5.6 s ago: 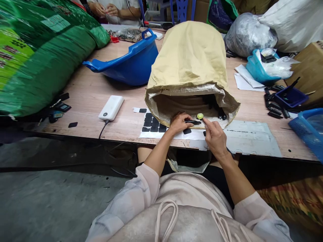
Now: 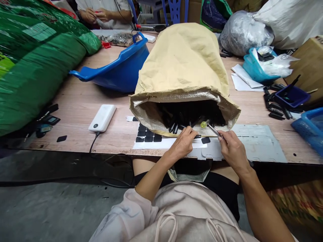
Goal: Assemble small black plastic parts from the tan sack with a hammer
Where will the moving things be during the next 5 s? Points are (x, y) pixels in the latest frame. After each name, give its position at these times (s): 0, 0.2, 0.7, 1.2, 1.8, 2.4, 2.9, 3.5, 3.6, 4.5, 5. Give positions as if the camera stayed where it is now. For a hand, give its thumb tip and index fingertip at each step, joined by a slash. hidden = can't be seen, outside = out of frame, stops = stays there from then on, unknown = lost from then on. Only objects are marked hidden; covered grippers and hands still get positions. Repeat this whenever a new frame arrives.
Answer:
small hammer with yellow-green tip: (215, 131) (219, 136) (214, 146) (206, 140) (202, 138) (214, 133) (213, 133) (213, 134) (213, 133) (213, 133) (209, 142)
small black plastic part: (191, 126) (197, 133) (194, 134) (193, 132) (193, 133) (195, 133) (198, 136) hidden hidden hidden hidden
left hand: (188, 140)/(199, 136) (196, 137)/(201, 132) (194, 136)/(195, 132) (193, 135)/(195, 131) (193, 135)/(195, 132) (193, 135)/(195, 131) (195, 136)/(196, 137) (190, 168)/(192, 162) (193, 174)/(196, 165) (192, 138)/(192, 136) (197, 141)/(196, 137)
right hand: (220, 137)/(215, 130) (221, 144)/(218, 136) (214, 153)/(213, 143) (207, 146)/(204, 134) (205, 146)/(199, 134) (217, 138)/(213, 129) (216, 137)/(214, 129) (216, 137)/(214, 129) (215, 137)/(214, 129) (215, 136)/(213, 129) (212, 147)/(207, 135)

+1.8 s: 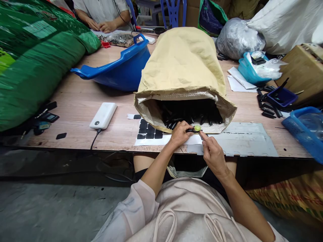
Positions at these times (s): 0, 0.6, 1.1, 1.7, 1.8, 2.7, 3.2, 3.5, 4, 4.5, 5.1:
small hammer with yellow-green tip: (201, 134) (212, 130) (211, 131) (211, 131) (211, 130) (211, 131) (208, 138) (204, 141) (207, 139) (214, 131) (211, 129)
left hand: (192, 132)/(194, 129) (192, 133)/(194, 129) (194, 133)/(195, 134) (189, 165)/(191, 159) (192, 171)/(194, 162) (192, 135)/(191, 133) (195, 139)/(195, 135) (196, 139)/(194, 135) (196, 139)/(195, 135) (196, 140)/(194, 136) (194, 133)/(192, 137)
right hand: (204, 142)/(199, 131) (215, 135)/(211, 127) (213, 134)/(212, 127) (214, 134)/(212, 127) (213, 134)/(212, 127) (213, 133)/(211, 127) (210, 143)/(206, 132) (207, 147)/(203, 136) (209, 146)/(205, 134) (215, 134)/(213, 125) (213, 131)/(212, 126)

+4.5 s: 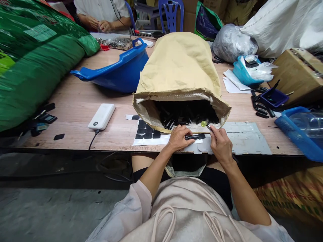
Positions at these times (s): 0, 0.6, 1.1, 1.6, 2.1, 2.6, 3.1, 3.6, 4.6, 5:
small hammer with yellow-green tip: (210, 130) (209, 129) (207, 130) (208, 130) (207, 129) (207, 130) (207, 130) (207, 129) (216, 127) (203, 139)
small black plastic part: (193, 137) (192, 134) (193, 144) hidden hidden hidden hidden hidden hidden hidden
small black plastic part: hidden hidden hidden hidden (172, 125) (173, 124) (190, 138) stops
left hand: (194, 140)/(191, 136) (191, 133)/(189, 137) (198, 147)/(194, 146) (186, 166)/(188, 160) (175, 127)/(173, 126) (174, 125)/(172, 126) (189, 140)/(188, 138) stops
right hand: (212, 134)/(210, 125) (210, 132)/(209, 126) (208, 131)/(208, 128) (207, 131)/(208, 128) (207, 131)/(208, 128) (207, 131)/(208, 128) (207, 131)/(208, 128) (207, 131)/(208, 128) (216, 130)/(213, 126) (204, 142)/(200, 135)

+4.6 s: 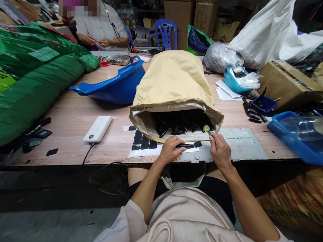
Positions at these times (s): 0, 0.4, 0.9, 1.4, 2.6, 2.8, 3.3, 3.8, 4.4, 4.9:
small hammer with yellow-green tip: (210, 134) (199, 147) (191, 148) (200, 143) (204, 137) (204, 137) (204, 137) (204, 137) (193, 146) (196, 147)
small black plastic part: hidden hidden hidden hidden hidden hidden (178, 134) (185, 146) stops
right hand: (211, 137)/(208, 133) (200, 150)/(196, 143) (192, 152)/(188, 144) (201, 146)/(197, 138) (205, 137)/(203, 135) (204, 138)/(203, 135) (204, 138)/(203, 135) (204, 136)/(204, 135) (194, 150)/(188, 140) (197, 150)/(192, 140)

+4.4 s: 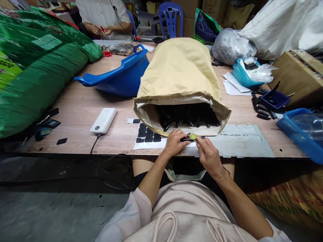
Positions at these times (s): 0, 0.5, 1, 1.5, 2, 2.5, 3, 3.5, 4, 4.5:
small hammer with yellow-green tip: (197, 141) (201, 142) (208, 133) (208, 133) (207, 133) (208, 133) (207, 133) (208, 133) (197, 140) (200, 139)
small black plastic part: (188, 139) (189, 139) (189, 140) (193, 144) (196, 170) hidden hidden hidden hidden hidden
small black plastic part: hidden hidden hidden hidden hidden hidden (172, 130) (190, 139) stops
left hand: (189, 142)/(189, 138) (189, 141)/(189, 138) (190, 143)/(189, 139) (192, 145)/(191, 145) (193, 172)/(195, 167) (181, 140)/(182, 137) (174, 133)/(173, 132) (190, 141)/(189, 138) stops
right hand: (198, 145)/(193, 134) (202, 145)/(197, 135) (209, 134)/(206, 129) (208, 133)/(206, 130) (208, 134)/(206, 130) (208, 133)/(206, 130) (208, 133)/(207, 130) (209, 133)/(207, 130) (199, 141)/(194, 136) (201, 142)/(197, 136)

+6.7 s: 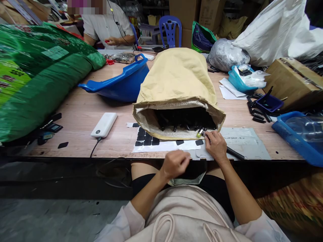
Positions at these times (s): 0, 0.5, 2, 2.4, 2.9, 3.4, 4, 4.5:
small hammer with yellow-green tip: (206, 136) (206, 136) (199, 142) (204, 140) stops
small black plastic part: hidden (167, 126) (187, 143) (187, 143) (187, 144) (195, 164) hidden hidden
left hand: (186, 156)/(188, 157) (170, 127)/(170, 124) (188, 145)/(188, 142) (188, 146)/(188, 142) (189, 146)/(189, 144) (194, 165)/(196, 162) (187, 174)/(190, 168) (177, 138)/(179, 135)
right hand: (206, 136)/(204, 133) (206, 136)/(204, 133) (201, 145)/(195, 137) (204, 142)/(200, 135) (206, 139)/(203, 134) stops

